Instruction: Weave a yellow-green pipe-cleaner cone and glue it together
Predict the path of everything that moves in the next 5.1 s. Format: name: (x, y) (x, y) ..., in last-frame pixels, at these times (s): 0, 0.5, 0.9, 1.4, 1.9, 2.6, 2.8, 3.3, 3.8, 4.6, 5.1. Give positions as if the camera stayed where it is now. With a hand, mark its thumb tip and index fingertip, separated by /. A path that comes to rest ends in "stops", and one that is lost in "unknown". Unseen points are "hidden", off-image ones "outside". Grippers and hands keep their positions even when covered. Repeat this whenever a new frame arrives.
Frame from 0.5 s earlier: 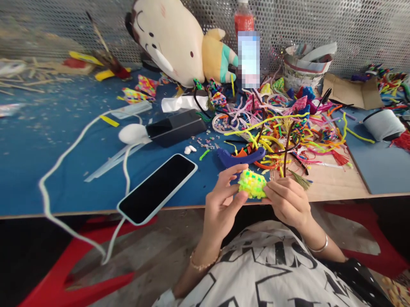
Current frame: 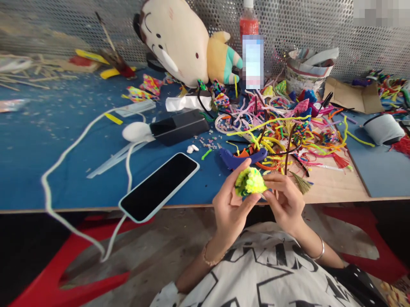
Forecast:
yellow-green woven pipe-cleaner cone: (250, 182) (248, 176) (249, 173) (249, 174) (251, 173) (250, 180) (250, 180) (251, 184) (250, 187) (252, 187) (251, 196)
left hand: (257, 190)/(247, 165) (246, 177)/(244, 161) (239, 171)/(242, 160) (239, 171)/(238, 159) (247, 181)/(239, 171) (255, 191)/(252, 172) (254, 189)/(252, 173) (258, 195)/(256, 184) (251, 198)/(257, 186) (247, 203)/(256, 182) (228, 186)/(263, 184)
right hand: (265, 192)/(260, 188) (256, 193)/(257, 185) (254, 192)/(260, 173) (255, 190)/(259, 173) (261, 188)/(264, 172) (257, 198)/(256, 183) (258, 199)/(257, 185) (256, 209)/(255, 189) (259, 210)/(256, 187) (263, 197)/(263, 172) (259, 203)/(262, 198)

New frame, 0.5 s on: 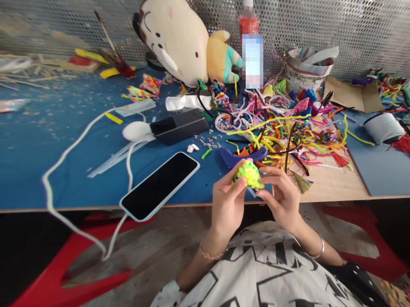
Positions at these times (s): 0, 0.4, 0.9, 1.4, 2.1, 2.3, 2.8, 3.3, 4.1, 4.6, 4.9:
yellow-green woven pipe-cleaner cone: (248, 175) (249, 172) (249, 173) (251, 171) (250, 178) (250, 178) (251, 183) (250, 186) (252, 185) (251, 195) (251, 193)
left hand: (246, 176)/(244, 160) (239, 169)/(242, 159) (239, 170)/(238, 158) (247, 179)/(239, 170) (255, 190)/(252, 171) (254, 188)/(252, 172) (258, 193)/(256, 183) (251, 197)/(257, 185) (247, 201)/(256, 180) (228, 184)/(263, 183) (252, 198)/(263, 185)
right hand: (257, 192)/(257, 184) (254, 190)/(260, 171) (255, 188)/(259, 171) (261, 186)/(264, 171) (257, 197)/(256, 182) (258, 198)/(257, 184) (256, 208)/(255, 187) (259, 208)/(256, 186) (263, 195)/(263, 170) (259, 202)/(262, 197) (260, 199)/(263, 201)

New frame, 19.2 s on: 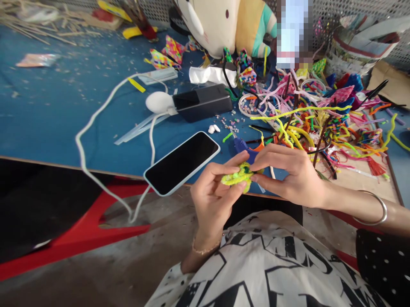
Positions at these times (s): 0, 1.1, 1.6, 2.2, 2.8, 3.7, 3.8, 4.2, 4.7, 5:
yellow-green woven pipe-cleaner cone: (238, 177) (239, 179) (238, 179) (239, 179) (242, 170) (245, 168) stops
left hand: (245, 178)/(237, 173) (244, 180)/(238, 174) (243, 180)/(237, 175) (245, 178)/(239, 174) (247, 174)/(241, 165) (245, 174)/(251, 170) stops
right hand: (251, 175)/(249, 179) (251, 177)/(249, 181) (249, 177)/(248, 178) (250, 176)/(250, 180) (253, 172)/(251, 177) (255, 169)/(250, 172) stops

